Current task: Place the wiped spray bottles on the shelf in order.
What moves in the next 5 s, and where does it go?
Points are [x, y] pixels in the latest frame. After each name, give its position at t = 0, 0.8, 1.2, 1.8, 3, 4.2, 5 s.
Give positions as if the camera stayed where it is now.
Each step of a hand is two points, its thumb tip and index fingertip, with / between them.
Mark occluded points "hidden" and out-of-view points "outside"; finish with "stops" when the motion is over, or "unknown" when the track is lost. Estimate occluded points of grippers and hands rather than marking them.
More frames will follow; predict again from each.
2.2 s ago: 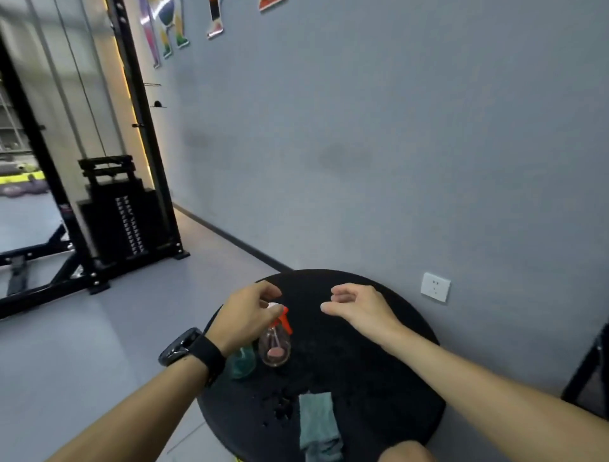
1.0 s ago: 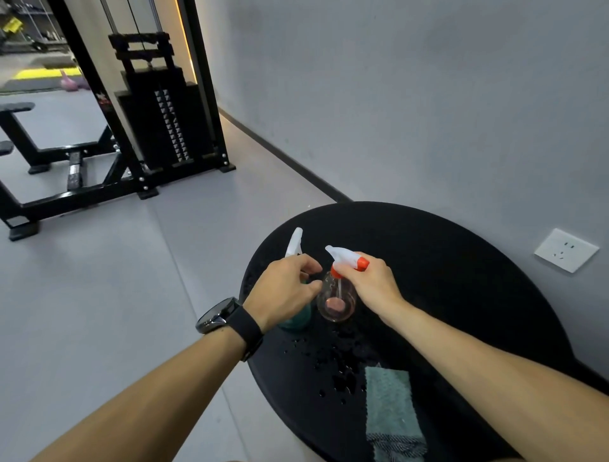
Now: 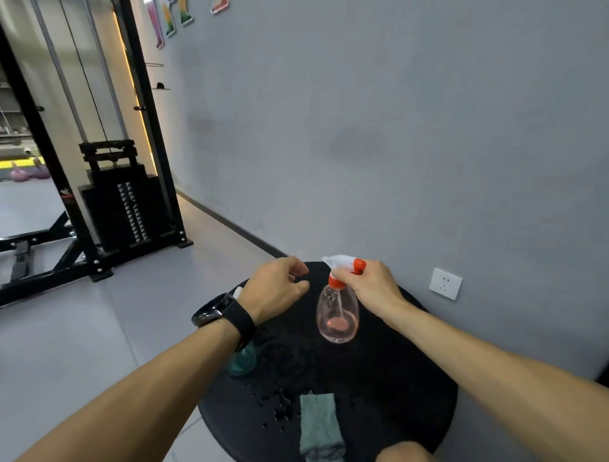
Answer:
clear pink spray bottle with white and red head: [338, 307] [482, 333] [608, 368] outside outside outside outside
left hand: [306, 279]/[306, 269] [420, 258]/[417, 243] [523, 272]/[518, 253] outside outside outside outside
right hand: [333, 268]/[334, 269] [460, 254]/[453, 244] [577, 272]/[561, 259] outside outside outside outside

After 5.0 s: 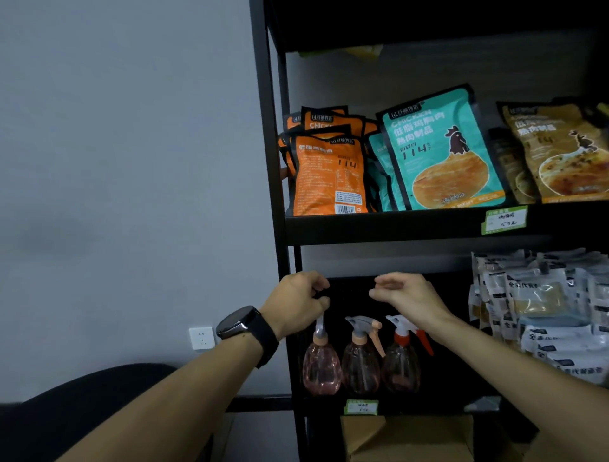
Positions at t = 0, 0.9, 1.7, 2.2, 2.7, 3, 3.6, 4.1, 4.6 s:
green spray bottle with white head: outside outside outside outside outside outside outside outside [117, 410]
left hand: [327, 293]/[327, 281] [12, 356]/[25, 335] outside outside outside outside outside outside [105, 383]/[111, 365]
right hand: [370, 293]/[373, 280] [44, 356]/[64, 330] outside outside outside outside outside outside [141, 378]/[144, 377]

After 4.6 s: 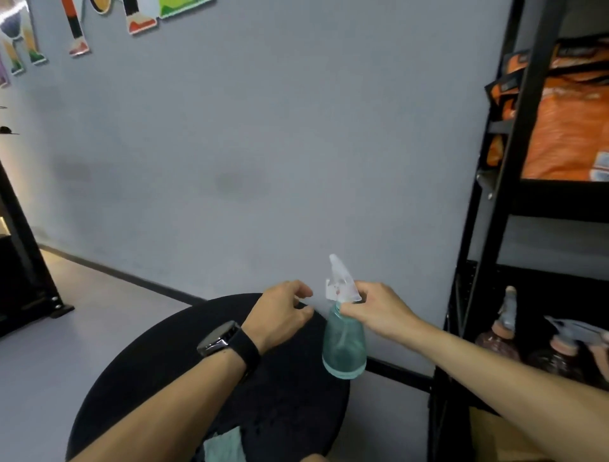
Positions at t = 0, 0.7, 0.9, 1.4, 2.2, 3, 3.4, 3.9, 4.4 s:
green spray bottle with white head: [344, 331] [546, 363] outside outside outside outside outside stops
pink spray bottle with grey and peach head: [500, 338] [500, 338] [500, 338] [500, 338] [500, 338] [500, 338] [500, 338] [500, 338] [507, 355]
smoky spray bottle with grey and peach head: [559, 360] [559, 360] [559, 360] [559, 360] [559, 360] [559, 360] [559, 360] [559, 360] [572, 371]
left hand: [310, 305]/[311, 291] [469, 305]/[468, 289] [516, 312]/[516, 297] outside outside outside [577, 314]/[567, 301] [536, 317]/[522, 299] [512, 315]/[509, 296]
right hand: [341, 310]/[344, 310] [504, 329]/[505, 330] [566, 351]/[577, 356] outside outside outside outside outside [588, 328]/[573, 330]

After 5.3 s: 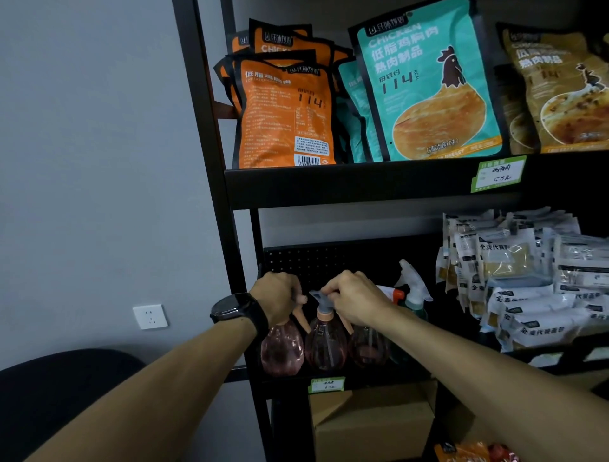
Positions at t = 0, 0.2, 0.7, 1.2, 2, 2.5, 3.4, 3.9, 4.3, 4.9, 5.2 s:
left hand: [298, 295]/[297, 297] [287, 298]/[293, 302] [303, 324]/[293, 296] [288, 310]/[291, 286] [281, 317]/[283, 290] [283, 316]/[282, 293] [340, 320]/[335, 278] [336, 308]/[333, 281] [336, 308]/[333, 281] [337, 308]/[335, 280] [321, 310]/[313, 270]
right hand: [334, 293]/[321, 296] [335, 293]/[321, 297] [331, 291]/[319, 292] [329, 291]/[319, 290] [321, 302]/[318, 301] [317, 301]/[316, 301] [382, 292]/[388, 298] [377, 293]/[373, 300] [370, 294]/[371, 304] [364, 294]/[367, 301] [353, 264]/[362, 274]

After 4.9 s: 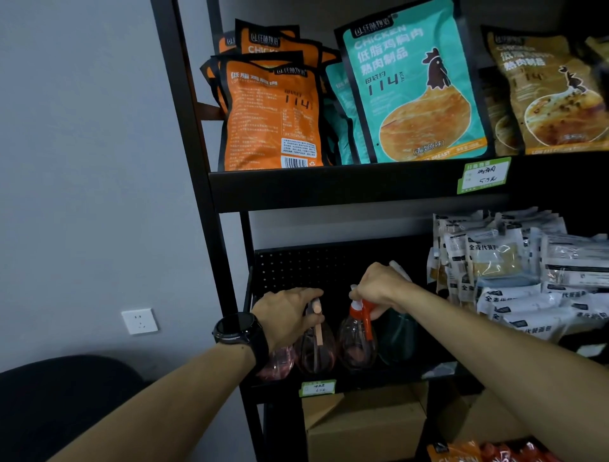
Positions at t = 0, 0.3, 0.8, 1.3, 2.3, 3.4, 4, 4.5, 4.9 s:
green spray bottle with white head: [398, 329] [398, 329] [398, 329] [398, 329] [398, 329] [409, 307] [403, 310] stops
pink spray bottle with grey and peach head: [277, 358] [277, 358] [270, 348] [268, 348] [265, 311] stops
left hand: [326, 310]/[324, 283] [310, 313]/[302, 272] [271, 314]/[268, 313] [271, 309]/[266, 305] [316, 311]/[317, 290] [349, 311]/[348, 283] [344, 320]/[342, 291] [347, 317]/[343, 287] [361, 311]/[359, 281]
right hand: [353, 296]/[357, 303] [342, 266]/[351, 276] [302, 306]/[311, 304] [295, 308]/[303, 298] [362, 286]/[360, 296] [410, 289]/[410, 282] [418, 290]/[410, 288] [425, 288]/[413, 286] [411, 284]/[398, 280]

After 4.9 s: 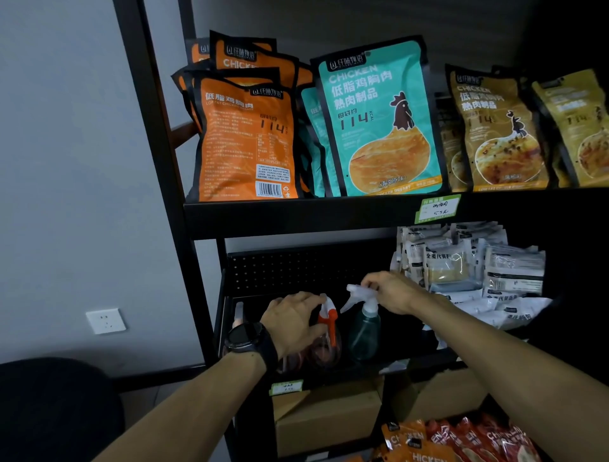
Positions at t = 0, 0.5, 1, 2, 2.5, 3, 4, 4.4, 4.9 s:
pink spray bottle with grey and peach head: [238, 322] [238, 322] [238, 322] [238, 322] [243, 351] stops
smoky spray bottle with grey and peach head: [290, 360] [290, 360] [290, 360] [290, 360] [290, 360] [290, 360] [282, 346] stops
left hand: [327, 323]/[327, 292] [331, 322]/[329, 290] [329, 322]/[330, 293] [300, 324]/[299, 290] [253, 301]/[253, 289] [242, 319]/[245, 322] [244, 324]/[237, 326] [243, 325]/[236, 328] [256, 312]/[255, 302]
right hand: [373, 295]/[362, 290] [370, 296]/[362, 297] [357, 293]/[367, 300] [369, 300]/[362, 302] [337, 268]/[339, 259] [329, 311]/[326, 315] [279, 316]/[283, 320] [280, 317]/[281, 322] [292, 281]/[295, 288]

